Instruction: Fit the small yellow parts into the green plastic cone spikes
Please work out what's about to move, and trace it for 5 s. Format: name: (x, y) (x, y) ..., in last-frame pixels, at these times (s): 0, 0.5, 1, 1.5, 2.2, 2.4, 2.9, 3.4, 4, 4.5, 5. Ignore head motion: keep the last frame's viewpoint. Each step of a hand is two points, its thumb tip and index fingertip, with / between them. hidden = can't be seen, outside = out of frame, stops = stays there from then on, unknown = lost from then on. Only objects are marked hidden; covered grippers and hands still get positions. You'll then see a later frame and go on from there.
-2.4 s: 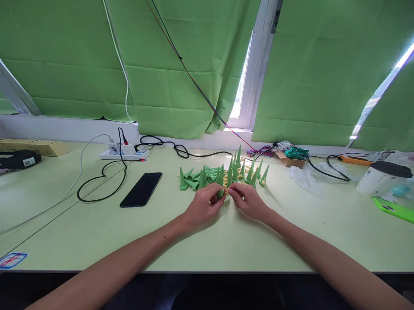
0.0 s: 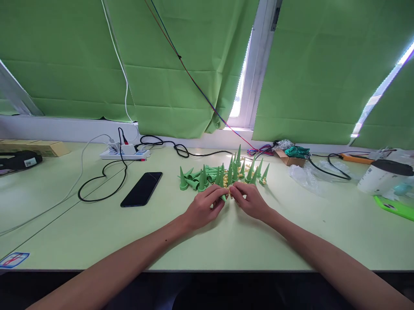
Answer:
right hand: (230, 187)/(237, 200) (231, 186)/(238, 201) (231, 187)/(235, 199) (230, 189)/(231, 195) (229, 189)/(228, 191) (229, 189)/(229, 193) (229, 189)/(233, 198) (229, 188)/(233, 198) (229, 191)/(237, 199) (229, 190)/(238, 200) (229, 190)/(234, 198)

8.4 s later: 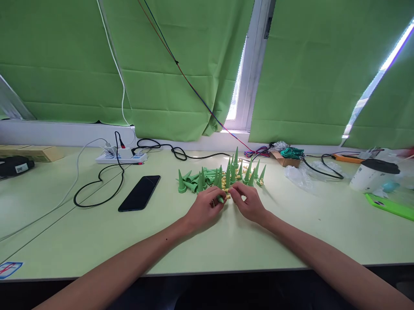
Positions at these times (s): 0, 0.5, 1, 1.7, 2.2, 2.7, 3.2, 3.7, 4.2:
green plastic cone spike: (221, 200) (223, 200) (228, 193) (235, 158) (234, 165) (234, 165) (234, 167) hidden hidden
left hand: (222, 200)/(226, 201) (222, 205)/(227, 204) (225, 202)/(223, 196) (230, 211)/(220, 221) (230, 212)/(219, 222) (230, 212)/(219, 222) (230, 212)/(219, 222) (229, 216)/(231, 217) (229, 216)/(230, 220)
right hand: (231, 190)/(233, 198) (224, 202)/(222, 205) (237, 182)/(238, 188) (236, 145)/(241, 153) (233, 153)/(237, 160) (234, 154)/(238, 161) (236, 152)/(237, 149) (212, 166)/(210, 163) (211, 184)/(210, 177)

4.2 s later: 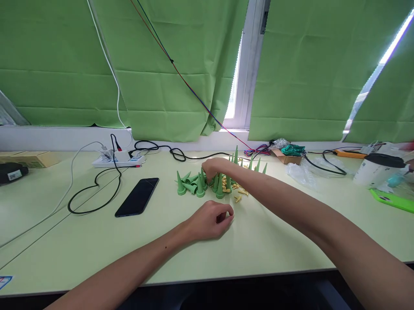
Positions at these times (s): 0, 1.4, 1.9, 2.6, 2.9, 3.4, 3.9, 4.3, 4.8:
green plastic cone spike: (210, 178) (218, 167) (220, 189) (219, 188) (218, 191) (218, 194) stops
small yellow plastic part: (237, 200) (237, 200) (237, 200) (237, 200) (237, 200) (235, 199) (236, 200) (235, 199) (228, 197)
left hand: (230, 219)/(231, 223) (215, 185)/(220, 199) (225, 192)/(218, 198) (223, 198)/(212, 203) (223, 197)/(210, 204) (224, 196)/(210, 206) (224, 203)/(210, 207) (224, 203)/(211, 208) (225, 201)/(222, 207)
right hand: (211, 185)/(209, 178) (222, 172)/(219, 168) (226, 206)/(223, 195) (239, 191)/(238, 196) (239, 195)/(238, 198) (233, 203)/(236, 200) (232, 206)/(239, 201) (233, 203)/(238, 203) (228, 200)/(232, 202)

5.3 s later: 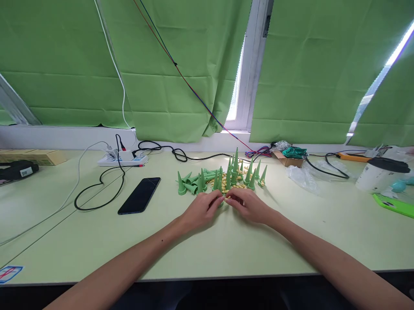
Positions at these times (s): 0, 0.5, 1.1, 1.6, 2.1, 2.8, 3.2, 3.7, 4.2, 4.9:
left hand: (223, 198)/(219, 207) (219, 190)/(216, 192) (223, 203)/(215, 205) (224, 203)/(214, 206) (224, 204)/(222, 206) stops
right hand: (227, 200)/(230, 205) (228, 197)/(233, 204) (229, 199)/(231, 205) (229, 200)/(230, 206) (228, 199)/(229, 206) (228, 198)/(235, 206) (229, 197)/(238, 207) (228, 196)/(230, 202) (228, 199)/(232, 206) (228, 196)/(235, 207)

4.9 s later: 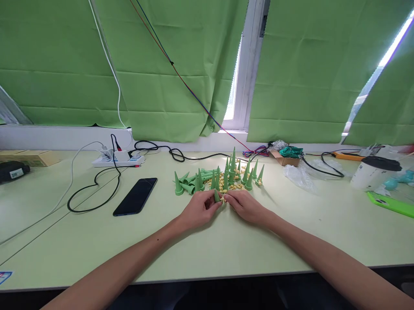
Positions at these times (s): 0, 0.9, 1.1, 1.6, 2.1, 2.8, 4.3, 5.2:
green plastic cone spike: (217, 196) (219, 199) (217, 196) (219, 201) (221, 193) (223, 200) (221, 194) (225, 190)
left hand: (221, 203)/(219, 206) (222, 206)/(217, 210) (221, 203)/(218, 207) (220, 203)/(225, 202) (218, 197)/(218, 189) (224, 198)/(215, 202) (224, 196)/(219, 203) (222, 192)/(220, 205)
right hand: (225, 196)/(232, 207) (224, 197)/(236, 206) (225, 195)/(235, 204) (226, 195)/(234, 208) (229, 188)/(236, 201) (229, 190)/(233, 199) (228, 193)/(236, 202) (232, 186)/(238, 199)

